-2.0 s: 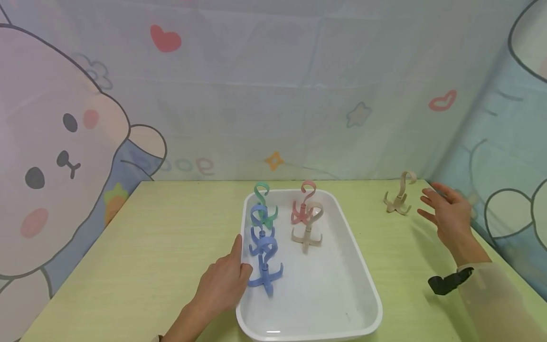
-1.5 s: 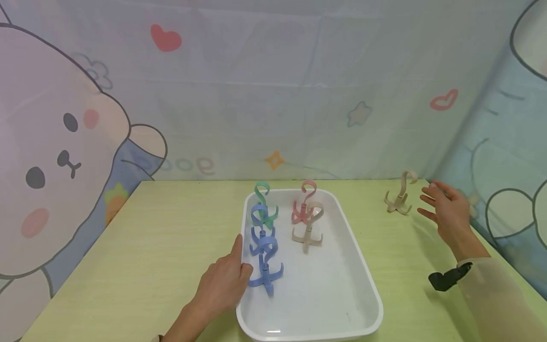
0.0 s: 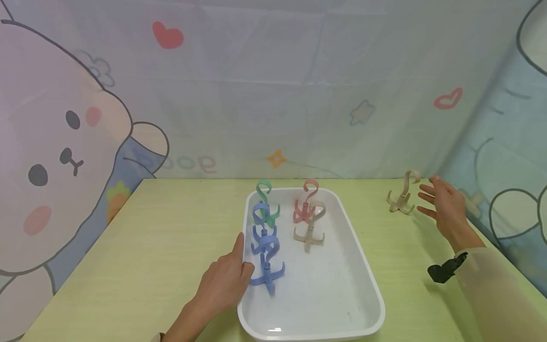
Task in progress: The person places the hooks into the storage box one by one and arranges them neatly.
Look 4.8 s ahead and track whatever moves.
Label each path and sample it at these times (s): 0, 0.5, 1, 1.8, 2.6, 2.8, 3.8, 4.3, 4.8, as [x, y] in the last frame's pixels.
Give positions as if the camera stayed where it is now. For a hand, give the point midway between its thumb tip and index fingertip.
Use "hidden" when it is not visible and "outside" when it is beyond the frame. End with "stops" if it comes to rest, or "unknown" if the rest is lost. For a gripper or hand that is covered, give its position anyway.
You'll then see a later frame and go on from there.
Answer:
beige plastic four-prong hook: [404, 196] [404, 196] [404, 196] [403, 196] [401, 197] [400, 198] [388, 198] [386, 195] [383, 193]
right hand: [419, 176] [417, 174] [406, 175] [404, 174] [401, 174] [401, 175] [393, 174] [391, 172] [389, 169]

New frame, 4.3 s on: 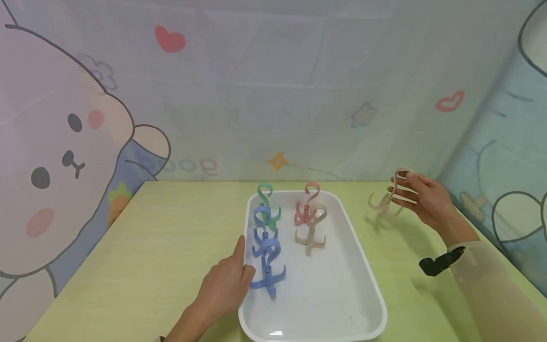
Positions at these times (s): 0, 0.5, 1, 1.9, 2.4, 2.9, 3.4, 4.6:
beige plastic four-prong hook: [388, 198] [385, 196] [381, 195] [367, 207] [362, 213] [353, 224] [345, 234] [327, 256]
right hand: [392, 174] [390, 172] [386, 171] [372, 176] [365, 182] [354, 190] [344, 198] [324, 217]

